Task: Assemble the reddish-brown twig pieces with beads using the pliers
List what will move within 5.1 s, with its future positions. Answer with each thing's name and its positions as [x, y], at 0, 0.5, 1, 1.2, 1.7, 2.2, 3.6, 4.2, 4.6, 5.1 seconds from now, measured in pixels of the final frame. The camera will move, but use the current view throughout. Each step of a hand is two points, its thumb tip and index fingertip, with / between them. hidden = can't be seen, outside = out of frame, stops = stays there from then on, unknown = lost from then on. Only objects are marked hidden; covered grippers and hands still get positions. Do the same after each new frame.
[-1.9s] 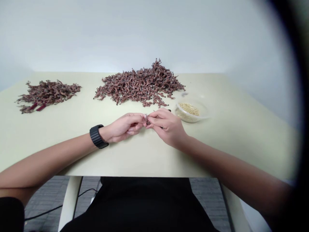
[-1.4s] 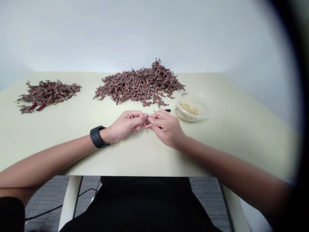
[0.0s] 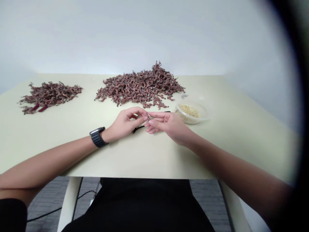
left hand: [148, 118]/[147, 118] [144, 120]/[144, 126] [144, 122]/[141, 129] [143, 124]/[140, 129] [144, 125]/[141, 127] [147, 116]/[142, 123] [146, 122]/[145, 121] [143, 127]/[145, 126] [148, 117]/[145, 122] [146, 118]/[142, 124]
right hand: [149, 122]/[145, 113] [147, 124]/[144, 115] [145, 126]/[141, 123] [145, 127]/[141, 124] [146, 124]/[145, 129] [148, 123]/[144, 113] [145, 125]/[142, 126] [148, 124]/[151, 131] [148, 122]/[143, 114] [148, 123]/[143, 113]

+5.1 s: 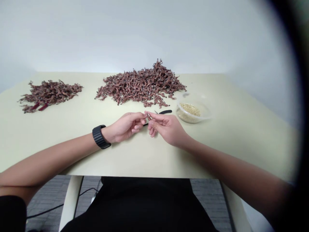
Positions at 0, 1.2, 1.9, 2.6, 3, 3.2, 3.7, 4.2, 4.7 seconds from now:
left hand: [147, 117]/[143, 123] [148, 115]/[146, 121] [146, 117]/[143, 123] [147, 120]/[146, 119] [146, 122]/[145, 121] [145, 121]/[145, 120] [142, 115]/[143, 113] [143, 117]/[145, 113] [145, 119]/[146, 119]
right hand: [149, 122]/[144, 112] [148, 122]/[142, 119] [148, 122]/[143, 113] [146, 123]/[142, 123] [146, 124]/[145, 128] [146, 124]/[147, 130] [147, 121]/[144, 113] [146, 122]/[148, 115] [147, 123]/[150, 120]

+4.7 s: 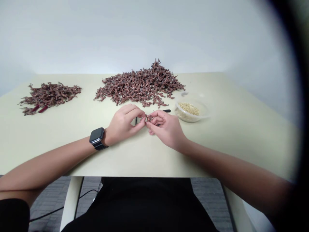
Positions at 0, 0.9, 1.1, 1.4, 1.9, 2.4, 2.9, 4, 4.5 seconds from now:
right hand: [146, 123]/[149, 120] [147, 125]/[147, 126] [146, 124]/[146, 124] [146, 125]/[145, 124] [145, 125]/[147, 127] [144, 125]/[147, 125] [147, 119]/[152, 117] [150, 123]/[149, 122] [148, 124]/[148, 123]

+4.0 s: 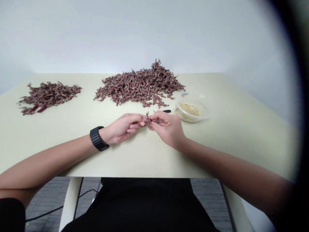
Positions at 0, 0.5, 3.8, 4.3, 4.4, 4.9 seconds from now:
reddish-brown twig piece: hidden hidden hidden [110, 96] [109, 96] [121, 101]
left hand: [146, 119]/[146, 121] [146, 120]/[146, 121] [120, 102]/[113, 102] [116, 98]/[111, 99] [114, 96]/[113, 96] [123, 94]/[126, 97]
right hand: [150, 123]/[149, 122] [149, 124]/[148, 123] [181, 95]/[173, 91] [188, 108]/[184, 109] [188, 106]/[184, 107] [185, 104]/[181, 105]

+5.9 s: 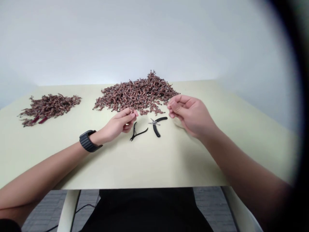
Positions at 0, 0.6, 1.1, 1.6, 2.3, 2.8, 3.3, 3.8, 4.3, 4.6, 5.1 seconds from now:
reddish-brown twig piece: [133, 112] [139, 124] [135, 128] [137, 128] [141, 136] [141, 136] [141, 137] [139, 132] [139, 130] [138, 132] [132, 127]
tiny gold bead pin: [168, 104] [149, 124] [147, 127] [148, 126] hidden hidden hidden hidden hidden hidden hidden
left hand: [136, 115]/[136, 118] [148, 127]/[141, 136] [149, 129]/[146, 130] [149, 133]/[146, 135] [156, 144]/[138, 146] [156, 145]/[139, 146] [155, 145]/[140, 147] [151, 138]/[145, 141] [150, 137]/[142, 140] [149, 138]/[139, 141] [148, 132]/[146, 134]
right hand: [169, 102]/[170, 107] [149, 123]/[152, 126] [145, 126]/[149, 130] [150, 123]/[151, 127] [147, 132]/[145, 137] [151, 131]/[145, 139] [149, 133]/[145, 138] [151, 132]/[149, 133] [148, 135]/[148, 134] [145, 135]/[148, 136] [149, 131]/[150, 132]

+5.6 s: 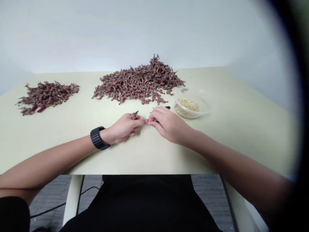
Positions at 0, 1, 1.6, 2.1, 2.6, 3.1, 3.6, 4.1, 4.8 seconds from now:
reddish-brown twig piece: [134, 117] [146, 129] [148, 125] [148, 121] [148, 119] [145, 114] [146, 116] stops
left hand: [151, 121]/[145, 126] [148, 142]/[152, 136] [152, 133]/[151, 132] [148, 126]/[148, 115] [146, 125]/[147, 118] [146, 120]/[146, 121] [148, 122]/[146, 122] [146, 123]/[144, 122] [147, 124]/[144, 122]
right hand: [151, 122]/[151, 124] [149, 123]/[147, 127] [151, 116]/[148, 119] [153, 111]/[152, 113] [153, 110]/[153, 112] [155, 106]/[155, 109] [150, 117]/[151, 123] [151, 119]/[152, 124] [151, 118]/[150, 122]

